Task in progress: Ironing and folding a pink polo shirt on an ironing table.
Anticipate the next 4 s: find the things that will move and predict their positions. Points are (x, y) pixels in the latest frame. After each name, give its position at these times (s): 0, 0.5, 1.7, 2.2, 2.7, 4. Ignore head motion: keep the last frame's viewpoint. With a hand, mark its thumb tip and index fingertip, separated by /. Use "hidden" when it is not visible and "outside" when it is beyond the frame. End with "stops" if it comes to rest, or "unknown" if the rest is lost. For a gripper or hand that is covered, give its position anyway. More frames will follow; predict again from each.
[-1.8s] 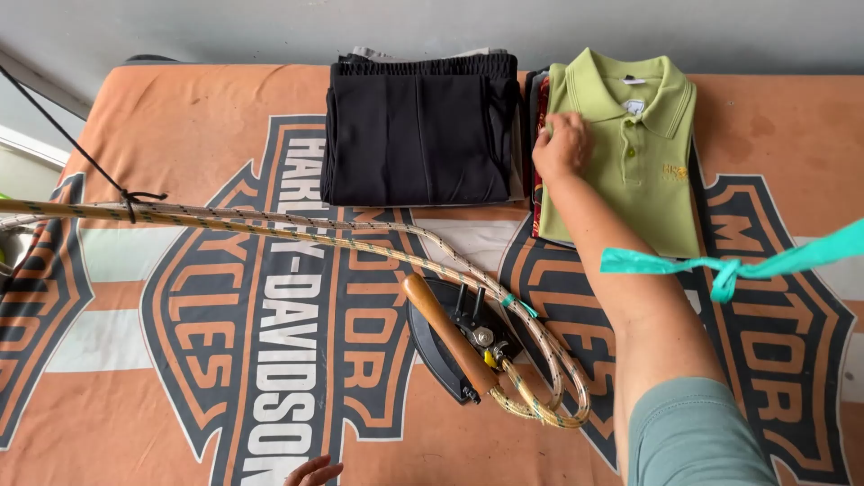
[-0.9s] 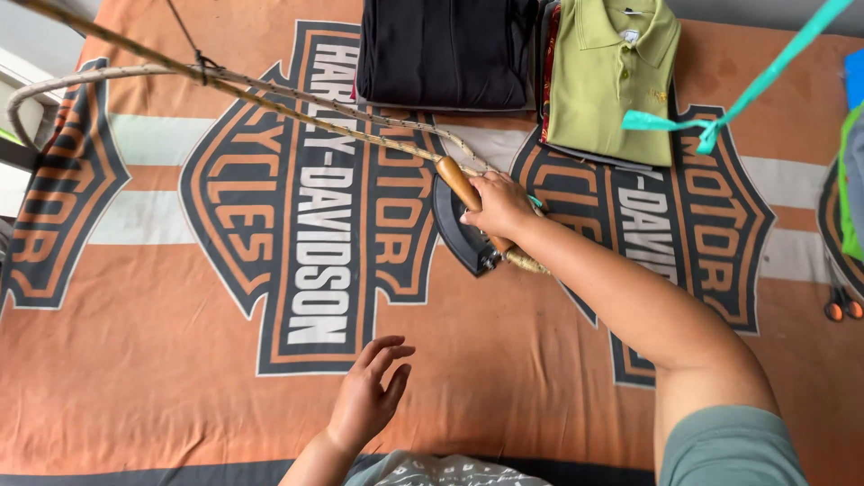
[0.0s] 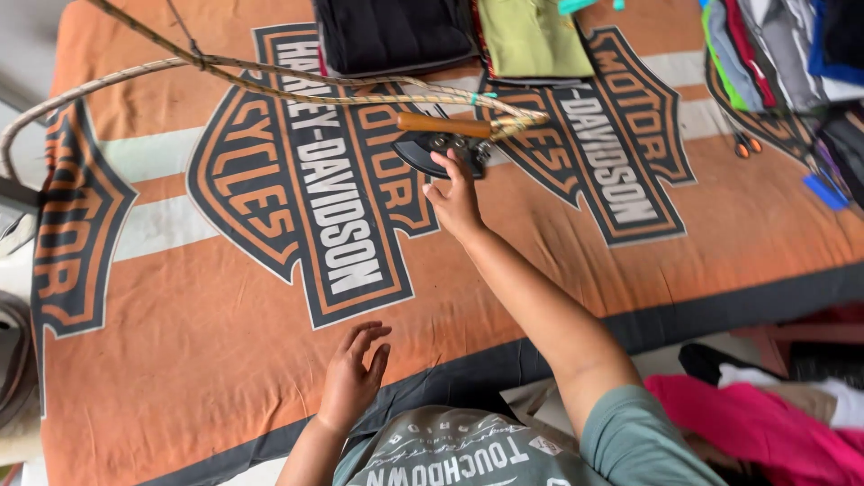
pink polo shirt: hidden outside (602, 363) (484, 266) (442, 287) (384, 295)
left hand: (385, 346)/(389, 331) (482, 343)/(487, 333) (524, 312)/(558, 315) (409, 266)/(405, 256) (362, 291)/(317, 292) (427, 332)/(416, 329)
right hand: (427, 183)/(431, 156) (596, 323)/(610, 306) outside/(597, 484) (554, 291)/(555, 289) (530, 288)/(556, 266) (542, 269)/(557, 269)

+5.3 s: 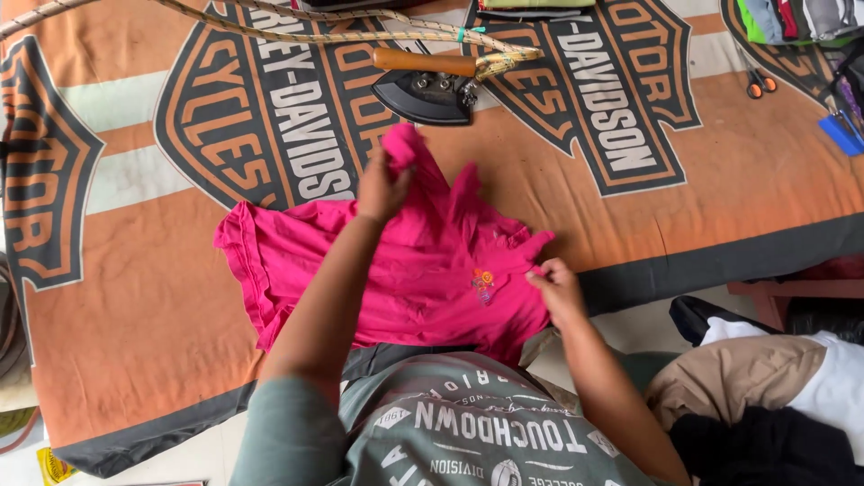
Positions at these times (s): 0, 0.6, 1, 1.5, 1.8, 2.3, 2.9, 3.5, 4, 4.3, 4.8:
pink polo shirt: (398, 263) (397, 223) (397, 231) (401, 264) (412, 265) (416, 259) stops
left hand: (417, 171)/(399, 153) (292, 229)/(242, 226) (309, 273)/(303, 264) (316, 312)/(290, 305) (390, 208)/(389, 203) (390, 203)/(388, 204) (394, 207)/(396, 204) (389, 209)/(393, 205) (403, 209)/(399, 207) stops
right hand: (530, 272)/(539, 269) (539, 180)/(552, 172) (462, 269)/(469, 256) (502, 251)/(516, 229) (414, 199)/(405, 193) (410, 206)/(409, 201) (404, 204)/(401, 198) (400, 202)/(405, 191) (398, 201)/(402, 190) (407, 203)/(407, 192) (406, 206)/(406, 189)

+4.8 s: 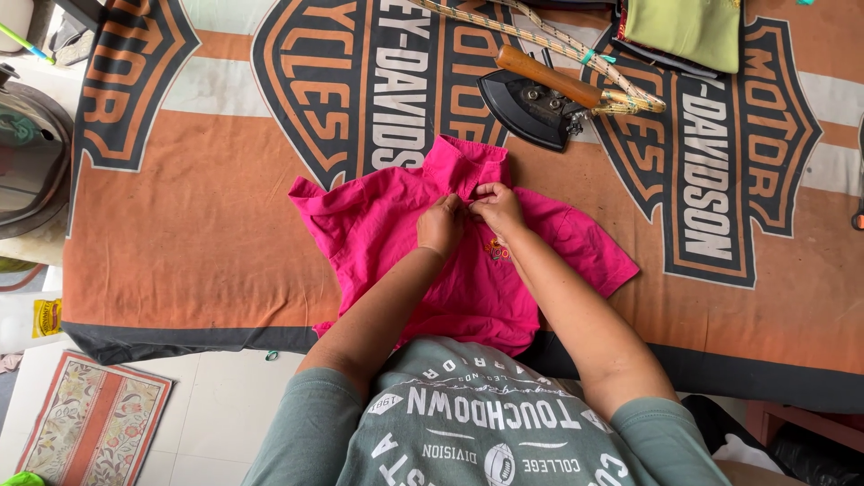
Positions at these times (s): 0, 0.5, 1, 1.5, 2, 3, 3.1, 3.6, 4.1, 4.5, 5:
left hand: (465, 210)/(459, 212) (464, 209)/(460, 207) (465, 230)/(454, 225) (454, 223)/(455, 221) (456, 223)/(458, 220) (460, 232)/(457, 222) (461, 233)/(458, 221) (462, 236)/(460, 219) (457, 228)/(453, 214) (455, 226)/(454, 212) (461, 230)/(455, 212)
right hand: (469, 207)/(474, 190) (466, 206)/(469, 192) (476, 216)/(477, 212) (467, 227)/(464, 219) (465, 226)/(466, 212) (463, 222)/(471, 209) (463, 221)/(471, 210) (468, 226)/(470, 210) (463, 225)/(468, 207) stops

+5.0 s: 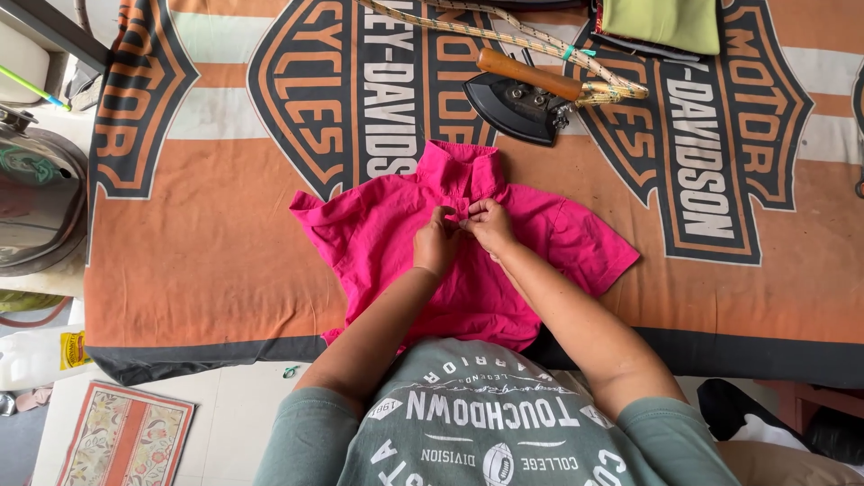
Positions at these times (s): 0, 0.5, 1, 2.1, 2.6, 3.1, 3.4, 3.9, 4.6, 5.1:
left hand: (459, 233)/(452, 216) (463, 232)/(453, 229) (454, 219)/(447, 208) (453, 140)/(434, 169) (424, 172)/(407, 159) (416, 172)/(418, 169) (409, 203)/(403, 174) (440, 149)/(433, 137) (455, 150)/(459, 156) (471, 142)/(483, 145)
right hand: (459, 222)/(468, 208) (464, 225)/(470, 209) (465, 225)/(469, 209) (448, 172)/(465, 169) (451, 194)/(440, 185) (426, 157)/(425, 155) (449, 140)/(456, 130) (447, 186)/(466, 170) (500, 181)/(505, 180) (481, 190)/(502, 160)

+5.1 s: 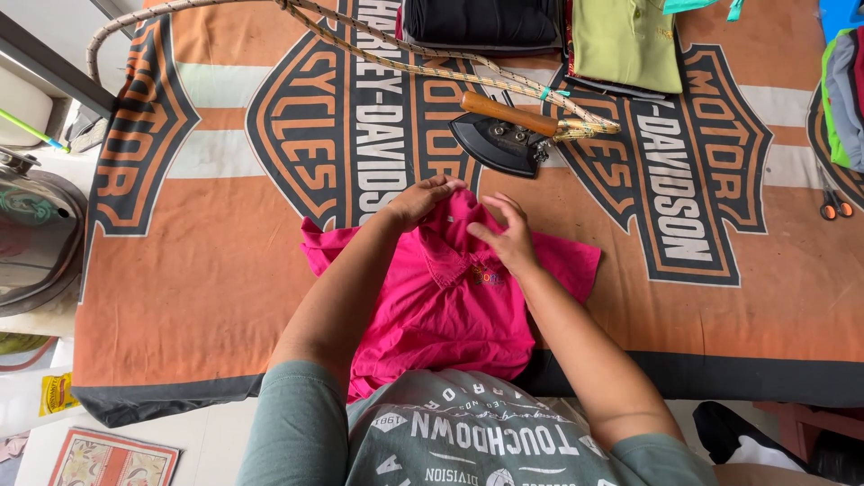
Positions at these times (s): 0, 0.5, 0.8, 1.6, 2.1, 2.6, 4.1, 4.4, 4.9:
black iron with wooden handle: (501, 136) (501, 136) (501, 136) (501, 136) (501, 136) (501, 136) (501, 136) (501, 136) (502, 114)
pink polo shirt: (443, 294) (436, 296) (434, 292) (435, 289) (423, 288) (435, 274) (419, 259) stops
left hand: (455, 184)/(466, 186) (444, 224)/(430, 204) (428, 208)/(420, 202) (348, 235)/(342, 222) (328, 200)/(306, 205) (403, 177)/(396, 173) (508, 296)/(505, 269) (495, 302)/(495, 284) (440, 217)/(426, 203)
right hand: (466, 228)/(485, 200) (480, 228)/(484, 210) (502, 200)/(507, 190) (562, 266)/(576, 258) (575, 243)/(596, 240) (601, 229)/(616, 220) (567, 190)/(579, 189) (519, 120)/(539, 87) (505, 106)/(506, 88)

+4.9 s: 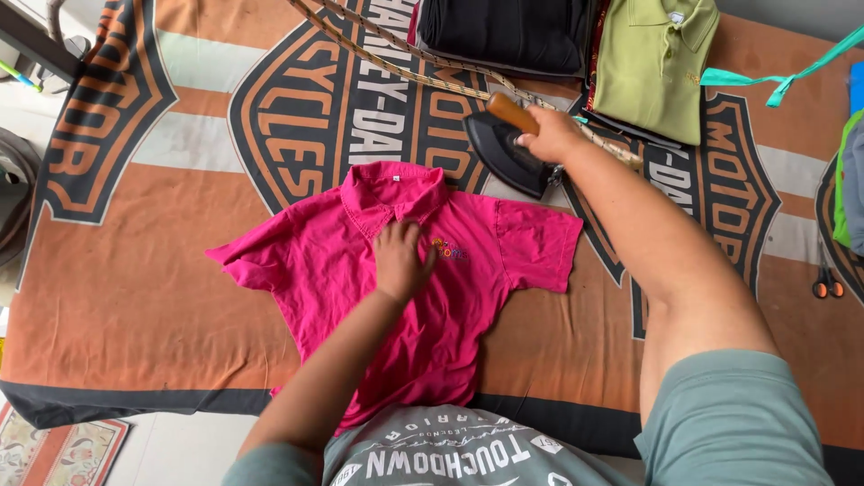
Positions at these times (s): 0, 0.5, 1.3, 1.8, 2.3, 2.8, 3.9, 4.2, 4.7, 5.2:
black iron with wooden handle: (516, 146) (545, 239) (523, 240) (480, 215) (500, 241) (504, 257) (522, 246) (544, 246) (497, 168) (483, 140)
left hand: (433, 250)/(421, 233) (433, 206)/(416, 199) (437, 177)/(430, 179) (421, 176)/(413, 180) (424, 317)/(409, 316) (409, 336)/(391, 337) (360, 298)/(349, 300) (349, 287)/(338, 291) (338, 273)/(329, 274) (321, 208)/(314, 185)
right hand: (520, 139)/(524, 118) (545, 237)/(558, 222) (516, 235)/(530, 226) (474, 204)/(487, 203) (498, 230)/(506, 229) (504, 248)/(510, 243) (526, 234)/(533, 232) (555, 234)/(559, 233) (499, 155)/(504, 154) (498, 128)/(513, 120)

